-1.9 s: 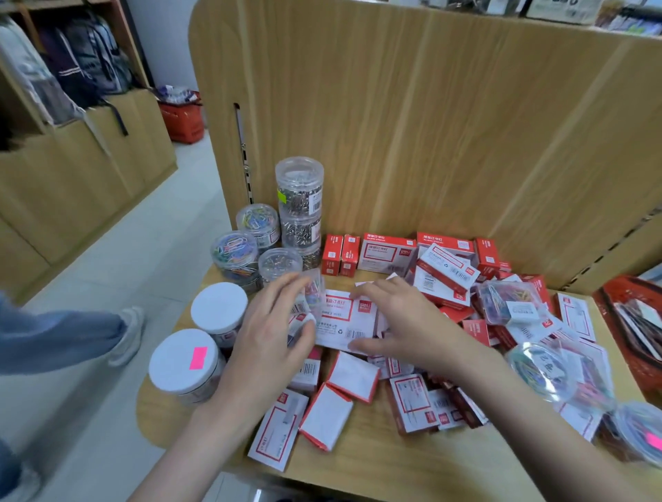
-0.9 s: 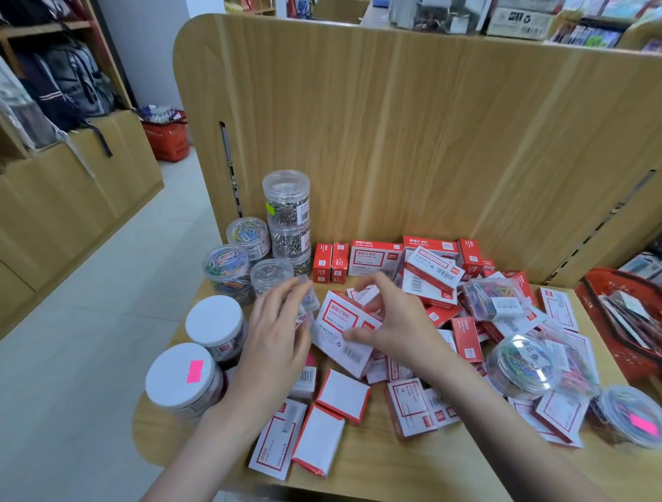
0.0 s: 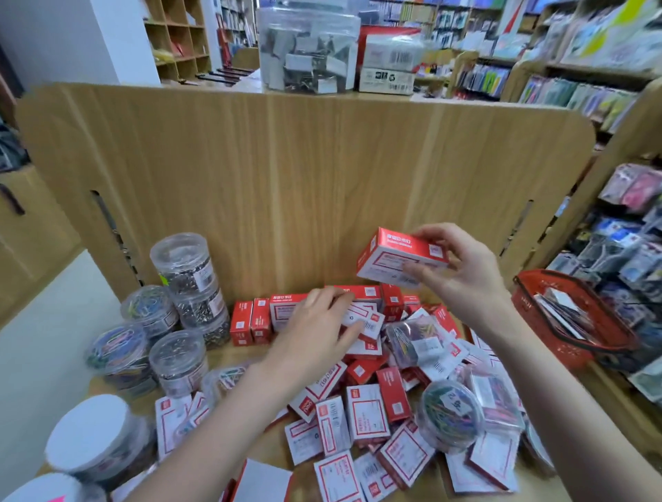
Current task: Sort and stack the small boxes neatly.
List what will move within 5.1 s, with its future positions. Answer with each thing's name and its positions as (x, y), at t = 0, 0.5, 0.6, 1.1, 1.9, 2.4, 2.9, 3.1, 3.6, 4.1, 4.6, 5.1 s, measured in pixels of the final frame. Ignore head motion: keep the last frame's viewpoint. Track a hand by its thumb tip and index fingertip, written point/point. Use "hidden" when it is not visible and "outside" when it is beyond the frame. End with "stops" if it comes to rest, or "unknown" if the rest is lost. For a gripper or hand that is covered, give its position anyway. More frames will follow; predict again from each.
large red and white staple box: (400, 259) (368, 270) (359, 274) (365, 290) (357, 290) (355, 295) (354, 297) (359, 299) (358, 302) (353, 307) stops
red and white staple box: (287, 309) (287, 309) (287, 309) (298, 307) (297, 302) (296, 303) (296, 302) (296, 305) (296, 305) (296, 305) (300, 311) (303, 312)
medium staple box with barcode: (363, 319) (363, 319) (363, 319) (349, 338) (345, 339) (347, 343) (346, 345) stops
left hand: (365, 313)/(357, 278) (364, 343)/(350, 311) (363, 344)/(351, 316) (361, 346)/(346, 324) (360, 351)/(345, 322) (359, 358)/(348, 329) (350, 350)/(338, 309) (351, 349)/(342, 306) (355, 349)/(344, 314) (333, 367)/(328, 318) (285, 322)/(292, 275) (257, 327)/(284, 291)
right hand: (401, 267)/(409, 239) (374, 277)/(378, 250) (367, 280)/(371, 256) (371, 294)/(367, 270) (359, 290)/(357, 271) (354, 298)/(354, 279) (355, 302)/(354, 282) (361, 303)/(358, 283) (366, 305)/(358, 289) (354, 340)/(348, 313) (317, 343)/(314, 304) (342, 369)/(332, 321)

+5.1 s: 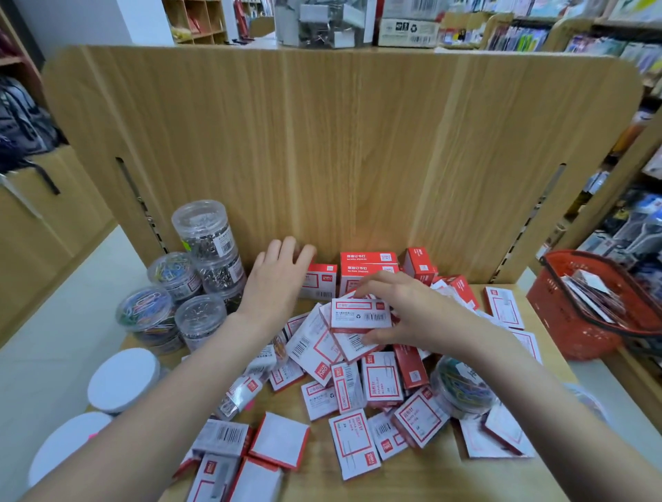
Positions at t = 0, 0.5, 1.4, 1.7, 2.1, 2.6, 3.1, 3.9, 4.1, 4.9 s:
red and white staple box: (319, 282) (314, 288) (305, 301) stops
square clear paper clip case: (430, 314) (430, 314) (443, 312) (428, 288) (365, 310) (105, 340) (57, 329) (156, 336) (180, 343) (245, 334)
round tub of colored paper clips: (462, 386) (462, 386) (462, 386) (462, 386) (461, 337) (211, 274) (147, 254) (164, 258) stops
left hand: (274, 295)/(301, 261) (341, 269)/(351, 251) (459, 336)/(429, 287) (437, 311)/(419, 271) (387, 333)/(357, 308) (133, 356)/(79, 339) (81, 340)/(41, 323) (174, 358)/(147, 315) (188, 372)/(165, 341) (233, 384)/(197, 321)
right hand: (357, 334)/(347, 289) (433, 282)/(434, 257) (469, 308)/(449, 272) (493, 331)/(473, 300) (466, 378)/(427, 314) (215, 307)/(189, 244) (155, 267)/(132, 228) (160, 336)/(154, 305) (190, 336)/(180, 307) (252, 362)/(248, 314)

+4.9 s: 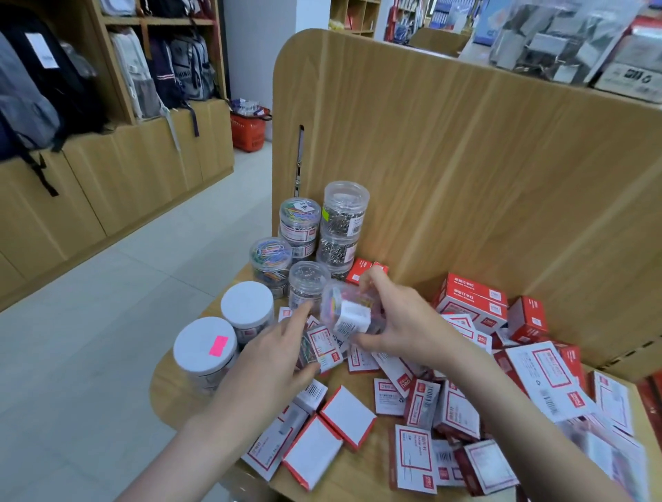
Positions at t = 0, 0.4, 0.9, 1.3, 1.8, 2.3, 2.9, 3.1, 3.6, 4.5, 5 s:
square clear paper clip case: (351, 309) (346, 318) (363, 318) stops
small red and white box: (415, 459) (415, 459) (415, 459) (415, 459) (413, 468) (413, 298) (374, 264) stops
small red box with blank white face: (348, 416) (348, 416) (348, 416) (348, 416) (348, 416) (348, 416) (348, 416) (350, 412) (394, 250) (378, 259) (378, 259)
small red box with blank white face: (312, 451) (312, 451) (312, 451) (312, 451) (312, 451) (312, 451) (312, 451) (312, 451) (312, 451) (353, 422) (397, 251)
left hand: (327, 347)/(320, 282) (327, 349)/(319, 306) (326, 372)/(323, 336) (379, 363)/(383, 331) (365, 367)/(369, 335) (339, 362)/(352, 323) (297, 387)/(304, 349) (301, 407)/(310, 375) (301, 397)/(318, 353) (290, 470)/(287, 420) (288, 396)/(305, 367)
right hand: (349, 337)/(360, 294) (343, 346)/(357, 308) (373, 330)/(371, 301) (465, 386)/(470, 343) outside/(400, 431) (404, 319)/(412, 279) (341, 410)/(341, 377) (336, 429)/(330, 384) (386, 256)/(395, 246) (338, 453)/(341, 387) (382, 261)/(404, 245)

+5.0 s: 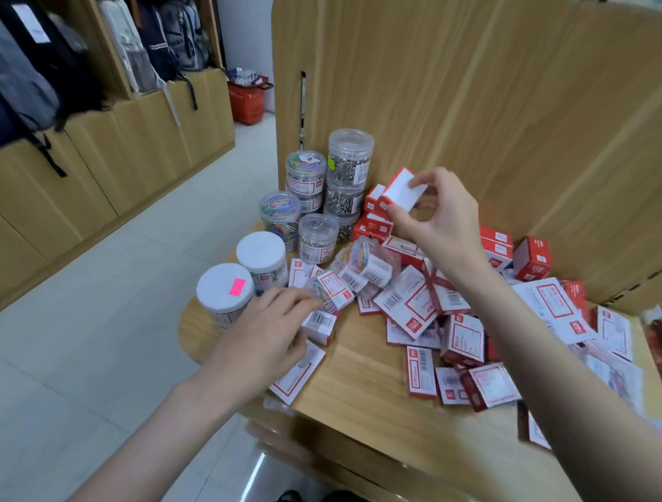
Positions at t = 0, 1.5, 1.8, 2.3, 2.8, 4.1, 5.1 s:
medium staple box with barcode: (464, 277) (464, 277) (464, 277) (464, 277) (464, 277) (464, 277) (521, 284)
small red box with blank white face: (402, 193) (384, 195) stops
small red and white box with barcode: (319, 326) (395, 164) (390, 169) stops
flat white and red staple box: (297, 373) (297, 373) (297, 373) (297, 373) (336, 362) (562, 260) hidden
small worn red and white box: hidden hidden hidden hidden (276, 312) (301, 330) (301, 330)
large white and red staple box: (408, 301) (408, 301) (408, 301) (408, 301) (408, 301) hidden (467, 286)
left hand: (304, 332)/(318, 307) (382, 230)/(384, 196) (382, 227)/(384, 200) (300, 324)/(312, 305) (274, 354)/(281, 335) (465, 295)/(455, 256) (490, 310)/(478, 273)
right hand: (388, 203)/(409, 186) (390, 176)/(406, 162) (395, 179)/(406, 165) (331, 305)/(325, 297) (346, 367)/(348, 354) (550, 274)/(562, 272) (523, 303)/(528, 286)

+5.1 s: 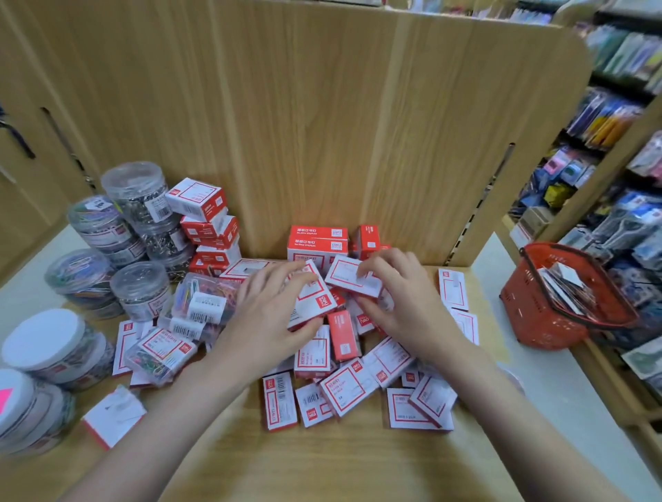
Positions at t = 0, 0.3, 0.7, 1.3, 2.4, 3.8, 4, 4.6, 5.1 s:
square clear paper clip case: (205, 300) (205, 300) (205, 300) (198, 301) (189, 309) (194, 294) (193, 304) (196, 300) (191, 278)
square clear paper clip case: (184, 324) (184, 324) (184, 324) (184, 324) (183, 340) (194, 319) (193, 331) (194, 326) (185, 304)
clear paper clip case with red label: (161, 354) (161, 354) (161, 354) (161, 354) (161, 354) (161, 354) (161, 354) (217, 429) (226, 427)
small worn red and white box: (115, 416) (115, 416) (115, 416) (125, 420) (140, 417) hidden hidden hidden hidden
flat white and red staple box: (130, 346) (130, 346) (130, 346) (130, 346) (130, 346) (130, 346) (130, 346) (144, 358) (176, 344)
flat white and red staple box: hidden hidden hidden hidden (142, 356) (142, 356) (148, 382) (162, 394) (175, 391)
left hand: (323, 316)/(316, 277) (304, 317)/(304, 285) (279, 327)/(285, 299) (128, 421)/(138, 386) (148, 416)/(156, 364) (168, 423)/(166, 359) (165, 429)/(160, 340) (190, 437)/(185, 366) (202, 431)/(203, 365)
right hand: (357, 296)/(360, 277) (352, 284)/(360, 269) (358, 289)/(361, 264) (199, 364)/(186, 336) (186, 345)/(169, 299) (193, 333)/(172, 291) (202, 339)/(172, 298) (205, 333)/(175, 293) (183, 322)/(166, 272)

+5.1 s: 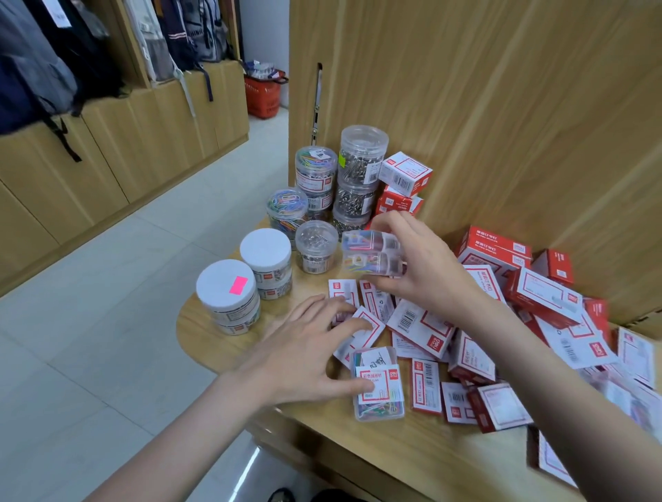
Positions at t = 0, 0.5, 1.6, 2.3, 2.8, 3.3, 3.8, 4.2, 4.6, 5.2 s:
square clear paper clip case: (370, 242) (305, 270) (308, 280) (310, 274) (312, 270) (311, 267) (305, 272) (312, 266) stops
square clear paper clip case: (373, 264) (305, 294) (309, 308) (305, 307) (303, 302) (302, 299) (302, 299) (302, 299) (302, 299) hidden
small worn red and white box: hidden (307, 346) (307, 346) (307, 346) (307, 346) (307, 346) (307, 346) (307, 346) (308, 350) (329, 305)
flat white and red staple box: (359, 335) (341, 350) stops
left hand: (373, 380)/(366, 322) (251, 329)/(241, 286) (291, 337)/(276, 303) (289, 340)/(267, 318) (288, 342)/(249, 338) (289, 346)/(249, 338) (290, 344)/(248, 337) (290, 335)/(272, 307) (318, 375)/(320, 325) (349, 331)/(335, 279)
right hand: (367, 278)/(368, 230) (311, 310)/(314, 265) (314, 329)/(309, 268) (304, 327)/(317, 278) (324, 295)/(327, 275) (336, 285)/(331, 271) (328, 291)/(317, 277) (356, 292)/(355, 275) (341, 340)/(353, 289) (347, 299)/(356, 285)

